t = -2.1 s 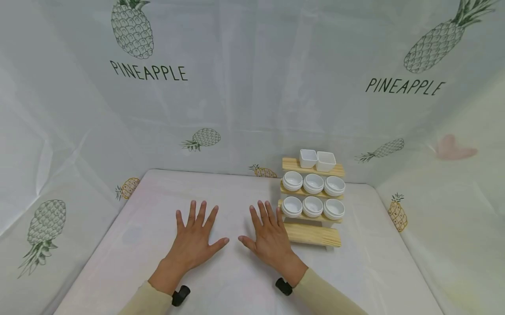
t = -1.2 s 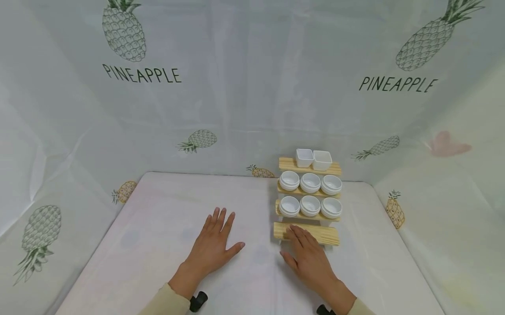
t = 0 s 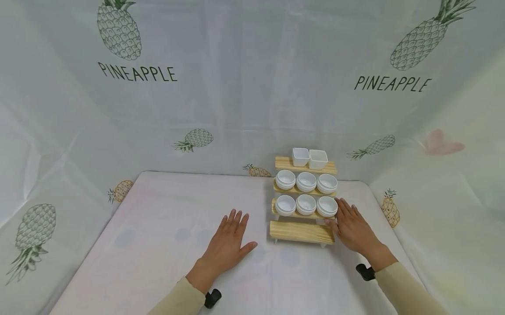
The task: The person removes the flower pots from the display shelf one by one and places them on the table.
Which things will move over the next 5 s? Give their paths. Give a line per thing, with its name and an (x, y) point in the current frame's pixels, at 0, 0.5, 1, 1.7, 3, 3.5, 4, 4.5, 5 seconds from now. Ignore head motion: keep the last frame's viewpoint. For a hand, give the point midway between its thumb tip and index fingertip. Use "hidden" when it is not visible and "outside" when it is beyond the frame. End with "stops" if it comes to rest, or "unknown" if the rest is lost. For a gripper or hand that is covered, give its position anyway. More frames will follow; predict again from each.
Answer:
small white square pot: (300, 157) (300, 157) (300, 157) (300, 157) (303, 158) (298, 156) (287, 156) (259, 167) (247, 181)
left hand: (251, 232) (250, 223) (265, 203) (285, 160) (301, 159) (297, 157) (286, 157) (258, 167) (246, 181)

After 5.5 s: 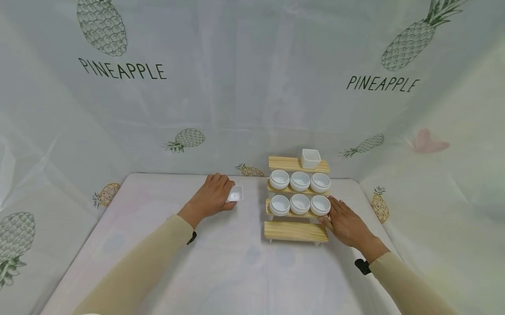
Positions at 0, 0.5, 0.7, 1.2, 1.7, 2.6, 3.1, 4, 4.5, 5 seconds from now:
small white square pot: (234, 194) (236, 203) (234, 206) stops
left hand: (233, 196) (234, 205) (233, 208) (232, 213) (229, 213) (232, 210) (232, 210) (286, 151) (312, 156) (312, 159)

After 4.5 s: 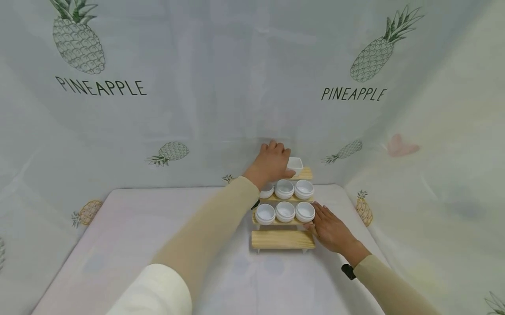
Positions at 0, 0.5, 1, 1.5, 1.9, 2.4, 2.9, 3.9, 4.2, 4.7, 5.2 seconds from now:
small white square pot: (294, 166) (294, 166) (288, 163) (243, 166) (210, 184) (195, 201) (195, 215) (199, 219) stops
left hand: (293, 163) (293, 166) (286, 163) (241, 166) (206, 186) (191, 203) (192, 217) (198, 221) (199, 221) (199, 218) (222, 196)

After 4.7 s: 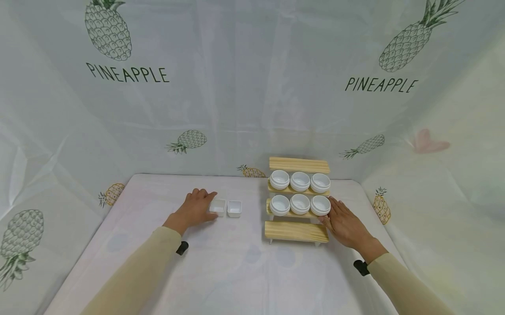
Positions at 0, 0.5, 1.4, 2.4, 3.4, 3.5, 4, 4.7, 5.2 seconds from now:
round white pot: (279, 179) (279, 179) (281, 180) (278, 181) (253, 189) (249, 192) (236, 219) (233, 225) (233, 224)
left hand: (216, 207) (239, 186) (284, 180) (277, 184) (252, 192) (248, 195) (235, 222) (233, 230) (233, 229)

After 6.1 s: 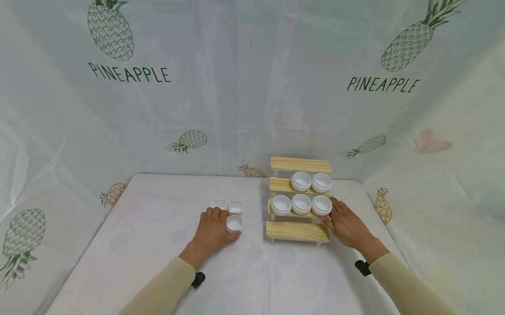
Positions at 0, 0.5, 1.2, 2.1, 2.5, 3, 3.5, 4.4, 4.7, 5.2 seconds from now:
round white pot: (301, 181) (301, 181) (301, 181) (303, 181) (301, 180) (289, 178) (266, 179) (219, 208) (214, 220) (212, 225)
left hand: (233, 228) (249, 194) (294, 175) (304, 184) (302, 183) (289, 181) (266, 181) (218, 211) (213, 222) (212, 229)

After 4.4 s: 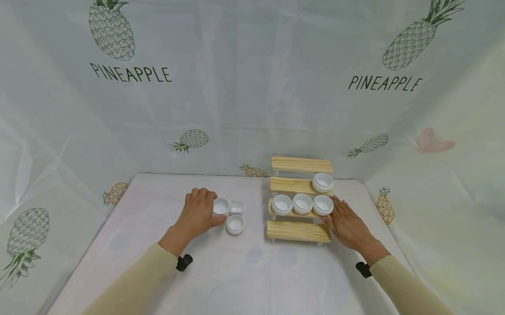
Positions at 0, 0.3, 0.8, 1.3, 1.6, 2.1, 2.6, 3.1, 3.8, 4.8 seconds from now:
round white pot: (220, 208) (215, 220) (214, 225) (216, 224) (217, 224) (217, 224) (217, 224) (220, 227) stops
left hand: (219, 211) (214, 222) (213, 229) (215, 228) (215, 227) (215, 227) (216, 225) (247, 191) (309, 174) (327, 184)

